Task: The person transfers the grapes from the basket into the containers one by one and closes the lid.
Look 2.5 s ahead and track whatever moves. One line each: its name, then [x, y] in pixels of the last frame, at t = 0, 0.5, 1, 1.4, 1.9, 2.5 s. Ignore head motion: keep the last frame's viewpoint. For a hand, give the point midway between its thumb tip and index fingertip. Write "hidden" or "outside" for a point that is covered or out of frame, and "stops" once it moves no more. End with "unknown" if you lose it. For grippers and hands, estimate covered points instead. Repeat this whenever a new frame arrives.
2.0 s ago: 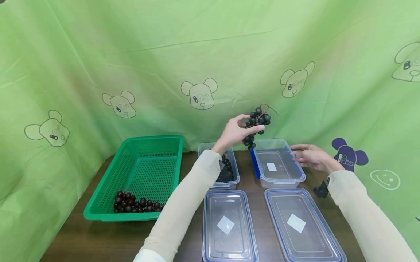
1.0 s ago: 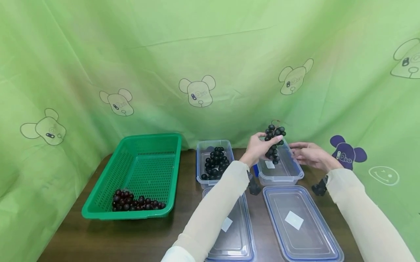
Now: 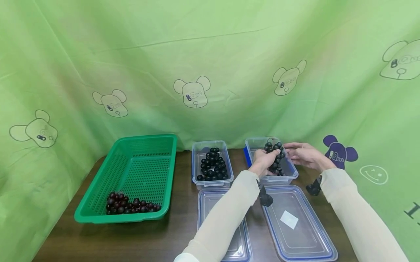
left hand: [286, 151] [285, 156] [286, 158] [288, 159] [286, 159] [269, 142]

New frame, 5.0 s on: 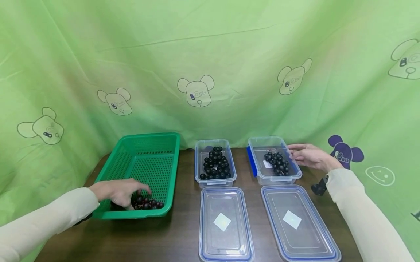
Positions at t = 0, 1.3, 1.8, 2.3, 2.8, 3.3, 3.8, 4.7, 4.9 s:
red grape bunch: [140, 203] [138, 203] [136, 203] [131, 201] [129, 196] [136, 188] [147, 174] [179, 139] [192, 132]
left hand: [152, 203] [154, 205] [151, 206] [148, 202] [149, 192] [153, 181] [159, 164] [184, 128] [196, 121]

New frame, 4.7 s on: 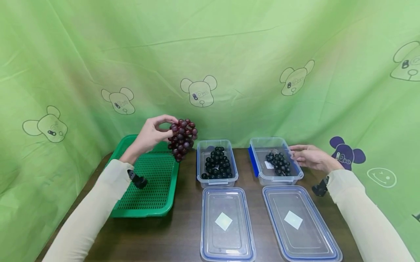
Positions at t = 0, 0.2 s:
red grape bunch: [182, 138] [195, 132]
left hand: [187, 128] [199, 121]

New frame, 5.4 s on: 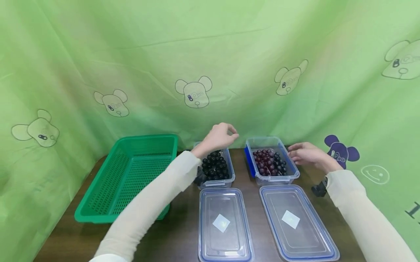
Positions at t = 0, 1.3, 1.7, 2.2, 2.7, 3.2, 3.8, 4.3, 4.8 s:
clear lid with blue seal: [224, 223] [224, 223] [224, 223] [222, 223] [225, 223] [222, 196] [215, 163] [213, 151] [213, 150]
left hand: [249, 135] [213, 198] [212, 206] [211, 213] [212, 215] [207, 186] [205, 156] [205, 148] [206, 148]
right hand: [301, 152] [259, 189] [259, 204] [256, 216] [257, 210] [257, 183] [250, 155] [244, 146] [243, 146]

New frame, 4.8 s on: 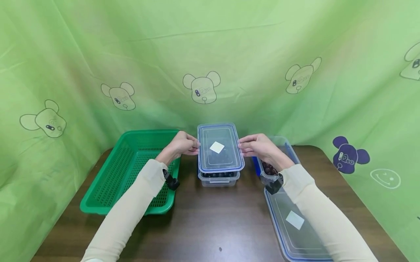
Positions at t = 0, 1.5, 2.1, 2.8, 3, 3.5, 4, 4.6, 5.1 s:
clear lid with blue seal: [220, 148] [217, 140] [219, 150] [218, 156] stops
left hand: [211, 145] [207, 144] [213, 145] [210, 154] stops
right hand: [249, 144] [250, 136] [245, 146] [243, 153] stops

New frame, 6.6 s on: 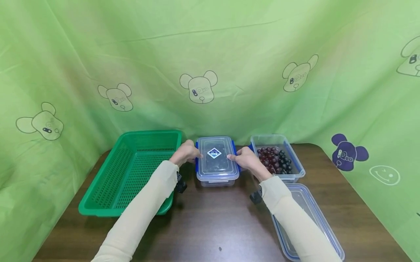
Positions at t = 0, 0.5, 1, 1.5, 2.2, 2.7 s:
left hand: [210, 156] [211, 155] [211, 155] [211, 152] [266, 204] [284, 218]
right hand: [242, 158] [242, 158] [243, 158] [243, 157] [309, 184] [330, 211]

